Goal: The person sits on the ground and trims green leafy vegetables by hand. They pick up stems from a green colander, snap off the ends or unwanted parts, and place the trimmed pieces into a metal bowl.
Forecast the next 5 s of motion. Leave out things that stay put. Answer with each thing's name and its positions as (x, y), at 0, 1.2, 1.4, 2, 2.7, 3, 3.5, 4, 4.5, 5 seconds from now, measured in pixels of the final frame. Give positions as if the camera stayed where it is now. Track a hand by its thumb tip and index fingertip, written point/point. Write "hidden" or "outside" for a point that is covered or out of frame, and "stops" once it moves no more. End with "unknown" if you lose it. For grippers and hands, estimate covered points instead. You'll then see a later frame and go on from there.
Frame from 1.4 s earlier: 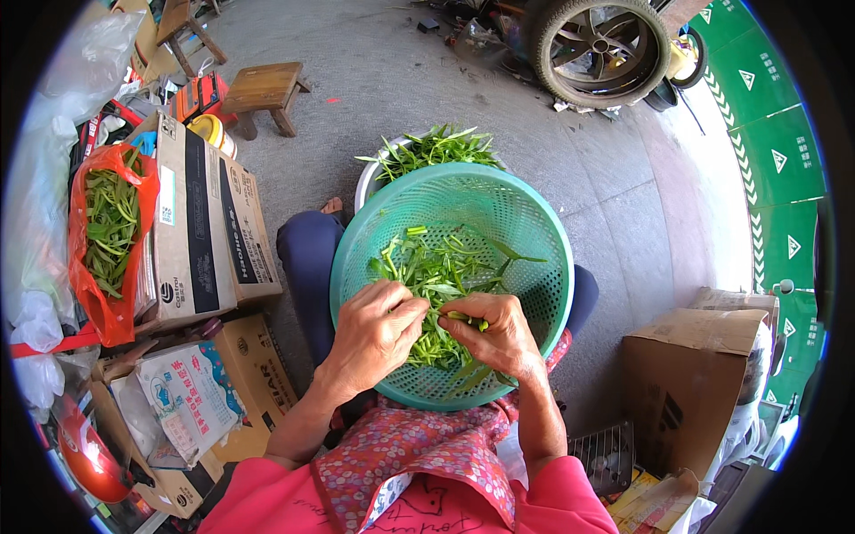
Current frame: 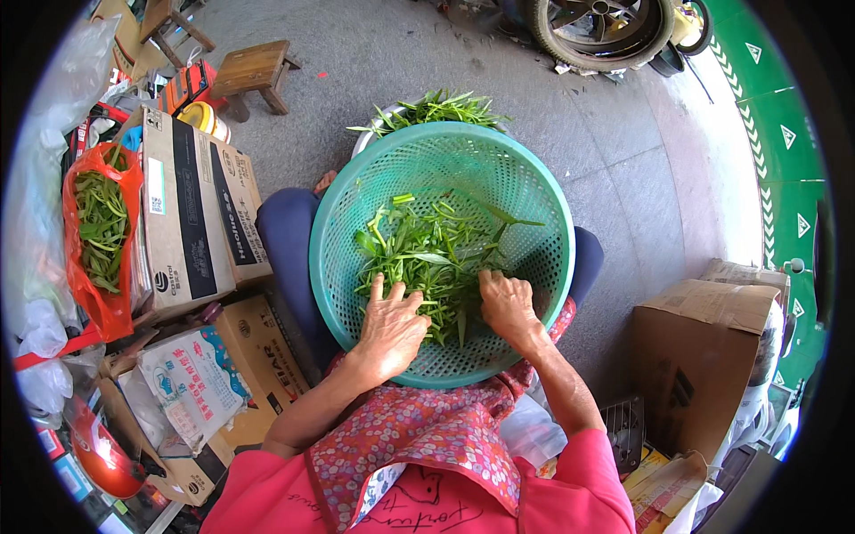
short green stem: hidden (393, 257) (412, 311) (396, 339) hidden hidden hidden hidden hidden hidden
long leafy green stem: hidden hidden hidden hidden (450, 296) (430, 275) (421, 310) (507, 325) (531, 289) (521, 305)
left hand: (418, 330)/(416, 329) (404, 265)/(399, 253) (413, 312)/(407, 304) (408, 348)/(409, 334) (410, 259)/(417, 245) (393, 258)/(395, 251) (415, 309)/(412, 304) (419, 318)/(420, 312) (398, 303)/(395, 286) (439, 298)/(442, 285)
right hand: (488, 294)/(490, 288) (494, 292)/(489, 265) (441, 328)/(437, 308) (479, 280)/(480, 291) (468, 325)/(465, 328) (478, 276)/(474, 275) (418, 325)/(423, 312) (539, 294)/(527, 295) (485, 268)/(483, 265) (505, 275)/(507, 270)

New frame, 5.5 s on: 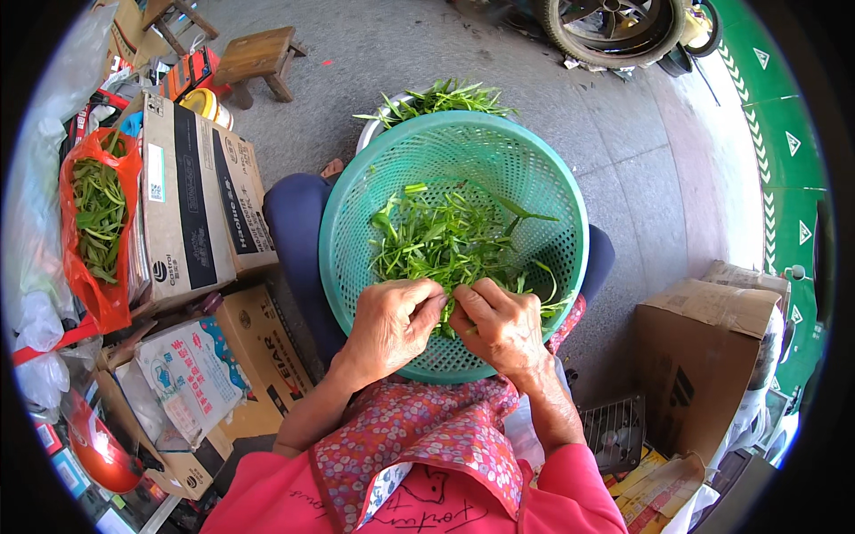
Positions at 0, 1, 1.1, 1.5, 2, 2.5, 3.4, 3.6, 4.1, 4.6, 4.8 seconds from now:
small bunch of leafy sprigs: hidden hidden hidden hidden hidden hidden (422, 307) (420, 308) (413, 313) (406, 346) (361, 325)
left hand: (441, 299)/(438, 298) (384, 278)/(393, 266) (385, 274)/(396, 263) (383, 291)/(392, 276) (409, 311)/(412, 294) (402, 311)/(401, 303) (444, 309)/(438, 295) (429, 306)/(428, 295) (414, 304)/(408, 305) (411, 345)/(409, 340) (352, 310)/(357, 308)
right hand: (458, 309)/(459, 294) (487, 239)/(485, 227) (477, 276)/(475, 267) (491, 283)/(492, 278) (489, 291)/(489, 285) (487, 303)/(488, 295) (440, 319)/(440, 309) (434, 326)/(434, 311) (453, 318)/(449, 299) (458, 321)/(461, 315) (437, 291)/(463, 253)

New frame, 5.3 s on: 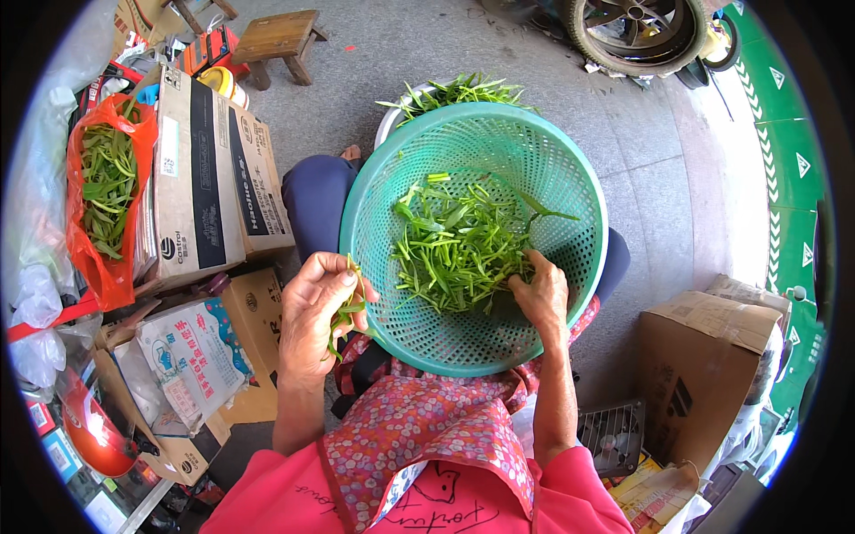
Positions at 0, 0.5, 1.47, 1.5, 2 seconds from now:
left hand: (346, 270)/(353, 272) (350, 259)/(364, 263) (350, 259)/(372, 273) stops
right hand: (514, 277)/(522, 253) (459, 327)/(464, 286) (494, 274)/(510, 255) (498, 274)/(517, 249) (457, 296)/(465, 280)

